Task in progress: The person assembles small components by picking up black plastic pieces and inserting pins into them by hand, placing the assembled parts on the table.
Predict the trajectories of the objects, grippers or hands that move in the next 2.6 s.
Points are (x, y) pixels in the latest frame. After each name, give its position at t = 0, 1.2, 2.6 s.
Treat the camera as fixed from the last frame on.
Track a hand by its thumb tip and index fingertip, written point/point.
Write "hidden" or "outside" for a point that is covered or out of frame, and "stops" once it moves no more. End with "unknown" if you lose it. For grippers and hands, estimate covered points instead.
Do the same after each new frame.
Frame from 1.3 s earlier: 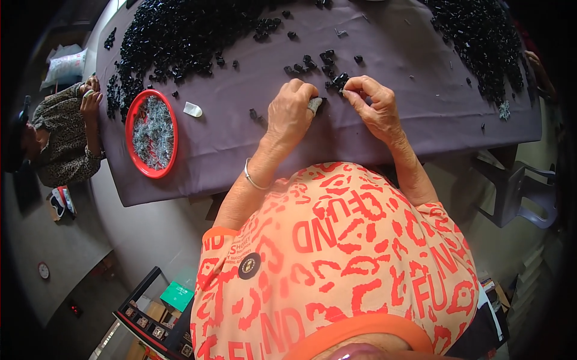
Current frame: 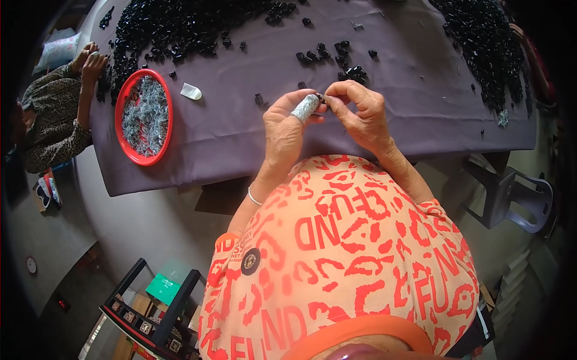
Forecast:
small black plastic piece: (320, 97) (310, 113) (305, 109)
small black plastic piece: (302, 85) (302, 85) (324, 88)
left hand: (311, 99)/(314, 92) (299, 114)/(304, 108) (292, 113)/(297, 105)
right hand: (330, 99)/(331, 92) (318, 115)/(320, 113) (325, 93)/(321, 82)

